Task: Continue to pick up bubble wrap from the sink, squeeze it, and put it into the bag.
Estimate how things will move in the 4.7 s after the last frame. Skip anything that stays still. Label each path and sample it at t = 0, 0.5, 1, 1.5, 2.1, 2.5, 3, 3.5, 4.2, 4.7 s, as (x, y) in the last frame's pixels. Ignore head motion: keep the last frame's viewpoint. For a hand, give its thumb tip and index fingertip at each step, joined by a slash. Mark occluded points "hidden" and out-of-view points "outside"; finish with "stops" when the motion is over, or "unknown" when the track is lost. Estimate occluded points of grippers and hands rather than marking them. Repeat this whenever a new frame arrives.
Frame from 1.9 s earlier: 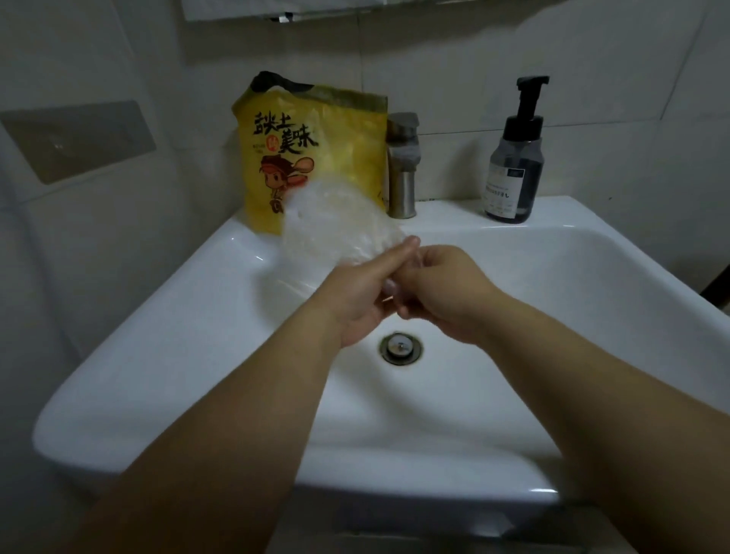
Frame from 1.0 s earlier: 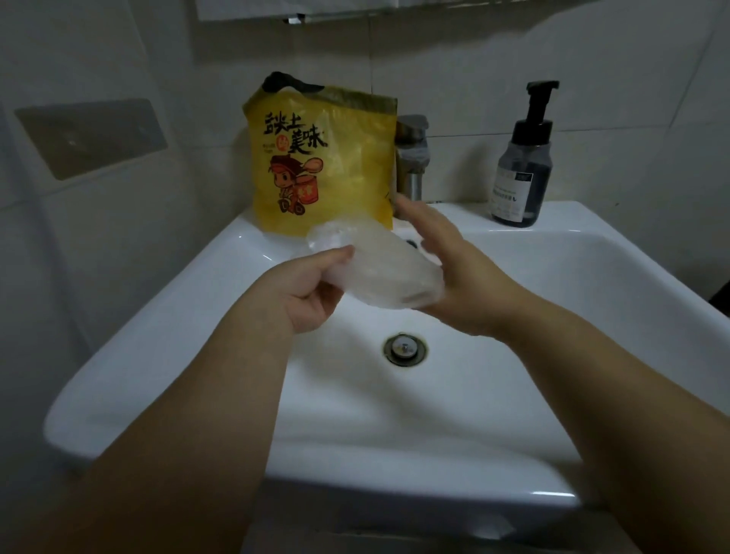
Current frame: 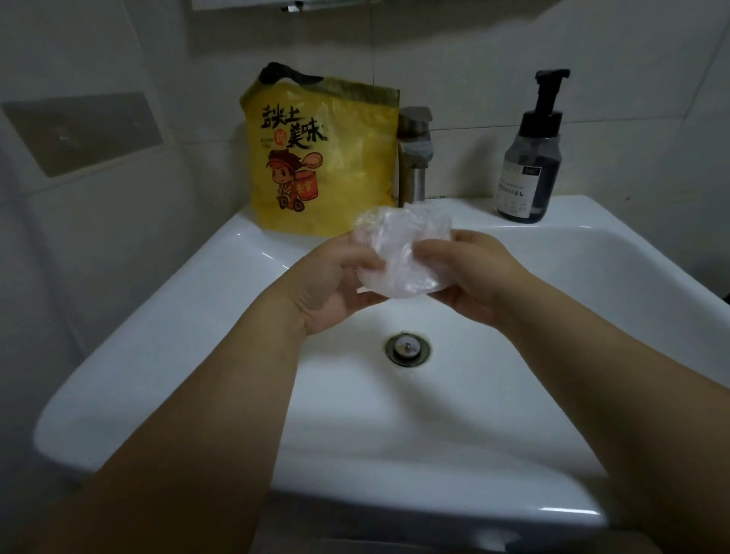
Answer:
clear bubble wrap piece: (401, 251) (386, 251) (406, 258) (406, 270) (399, 256) (399, 252) (375, 228) (368, 244) (408, 256) (404, 252)
left hand: (387, 267)/(410, 232) (370, 235)/(371, 228) (377, 262)/(388, 249) (368, 240)/(388, 260) (386, 271)/(391, 239) (381, 252)/(385, 252) (355, 195)/(353, 202) (363, 207)/(397, 223) (379, 267)/(392, 250) (364, 251)/(384, 246)
right hand: (406, 250)/(409, 240) (386, 258)/(376, 259) (432, 255)/(429, 243) (423, 211)/(416, 253) (412, 270)/(404, 236) (415, 251)/(411, 249) (403, 238)/(406, 259) (387, 254)/(390, 279) (435, 256)/(428, 246) (428, 252)/(424, 247)

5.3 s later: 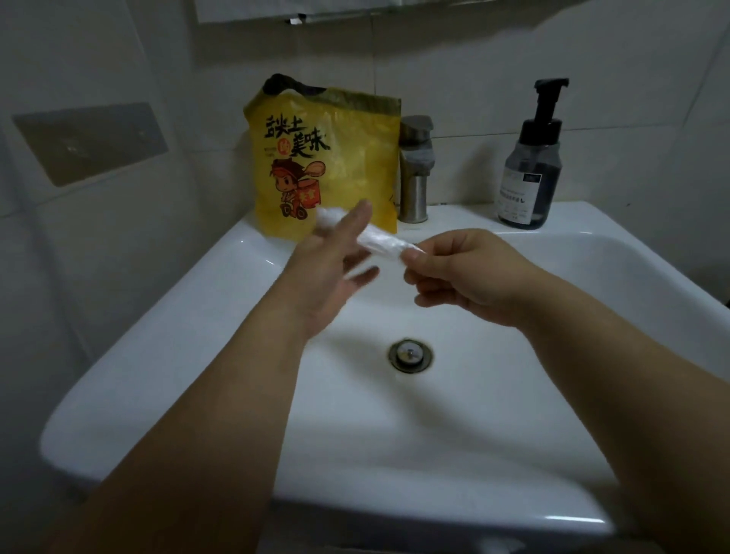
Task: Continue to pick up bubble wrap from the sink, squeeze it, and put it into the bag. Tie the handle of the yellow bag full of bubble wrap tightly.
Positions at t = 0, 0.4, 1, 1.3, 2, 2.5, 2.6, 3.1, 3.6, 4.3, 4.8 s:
clear bubble wrap piece: (372, 235) (365, 250) (386, 251) (386, 234) (369, 44) hidden hidden hidden hidden hidden hidden
yellow printed bag with black handles: (326, 164) (326, 164) (326, 164) (326, 164) (324, 163) (332, 174) (328, 175) (329, 185) (338, 221) (409, 360) (411, 365)
left hand: (377, 206)/(378, 218) (362, 211)/(393, 235) (355, 229)/(359, 233) (348, 211)/(354, 210) (282, 57)/(281, 50) (300, 86)/(318, 77) (296, 83)/(313, 72) (291, 98)/(280, 97) (286, 110)/(278, 112) (381, 277)/(390, 277) (406, 263)/(399, 278)
right hand: (401, 253)/(396, 265) (386, 264)/(388, 277) (413, 263)/(414, 275) (416, 244)/(408, 254) (407, 32)/(408, 18) (357, 106)/(351, 114) (362, 119)/(362, 126) (366, 113)/(376, 95) (372, 129)/(363, 144) (392, 275)/(399, 268) (400, 286)/(401, 295)

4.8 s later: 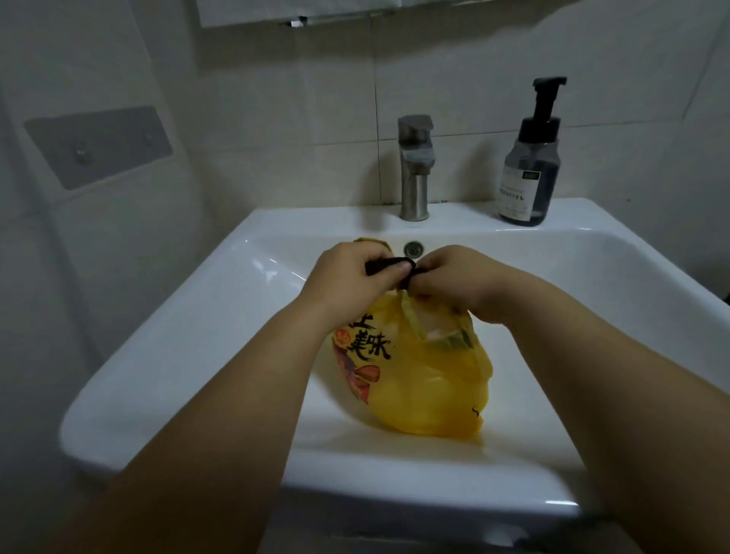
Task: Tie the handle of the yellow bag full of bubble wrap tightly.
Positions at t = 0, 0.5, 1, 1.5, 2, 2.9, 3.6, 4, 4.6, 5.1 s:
yellow printed bag with black handles: (413, 360) (408, 357) (413, 360) (391, 342) (404, 359) (412, 357) (434, 363) (442, 364) (447, 354) (450, 356)
left hand: (408, 261)/(401, 275) (420, 278)/(393, 215) (422, 270)/(417, 259) (417, 268)/(405, 255) (409, 278)/(398, 281) (419, 275)/(412, 262) (420, 266)/(432, 276) (429, 275)/(413, 316) (427, 259)/(442, 239) (448, 279)/(463, 273)
right hand: (401, 283)/(403, 292) (391, 259)/(391, 265) (389, 233)/(395, 260) (414, 202)/(406, 227) (424, 215)/(419, 227) (429, 199)/(411, 213) (426, 202)/(417, 216) (438, 193)/(437, 205) (437, 183)/(422, 206) (424, 186)/(415, 221)

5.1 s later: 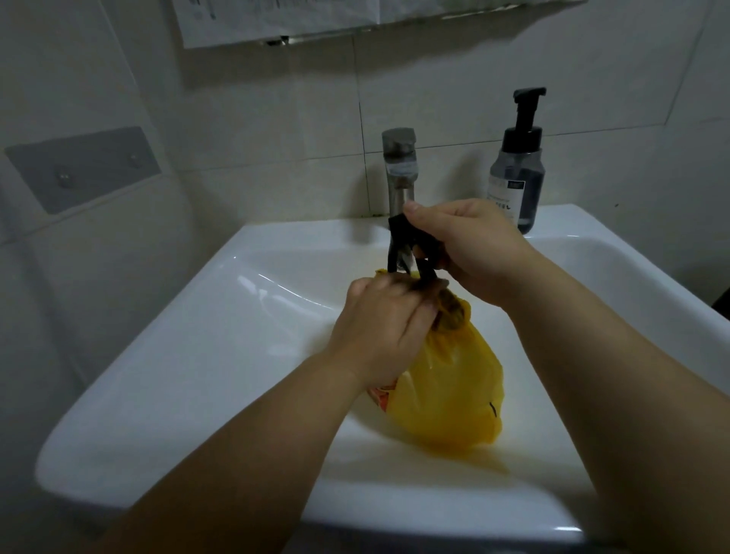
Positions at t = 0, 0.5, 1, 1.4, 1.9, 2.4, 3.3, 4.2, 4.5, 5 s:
yellow printed bag with black handles: (438, 372) (440, 373) (431, 371) (417, 370) (394, 384) (389, 382) (418, 386) (395, 384) (395, 385) (398, 377)
left hand: (431, 295)/(450, 286) (444, 318)/(458, 319) (413, 277)/(406, 241) (366, 245)/(384, 259) (393, 290)/(387, 244) (377, 250)/(392, 294) (379, 307)/(385, 283) (375, 271)/(380, 280) (374, 270)/(380, 280) (396, 285)/(392, 274)
right hand: (404, 203)/(398, 237) (433, 195)/(422, 220) (421, 199)/(405, 225) (407, 234)/(404, 230) (379, 237)/(381, 255) (381, 263)/(374, 270) (397, 278)/(378, 297) (392, 286)/(386, 299) (392, 286)/(383, 300) (407, 265)/(407, 280)

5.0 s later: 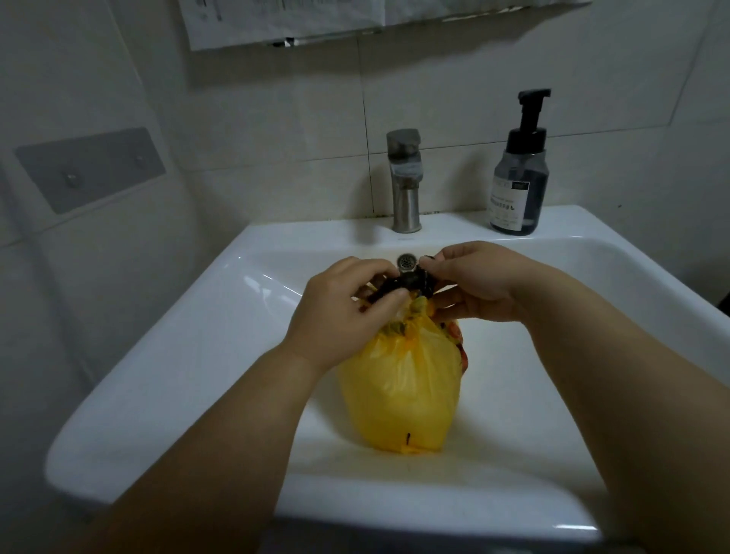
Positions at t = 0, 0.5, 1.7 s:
yellow printed bag with black handles: (403, 377) (408, 366) (361, 298)
left hand: (402, 285)/(396, 274) (366, 283)/(369, 282) (325, 272)/(310, 253)
right hand: (412, 265)/(412, 281) (421, 260)/(422, 278) (403, 244)/(417, 246)

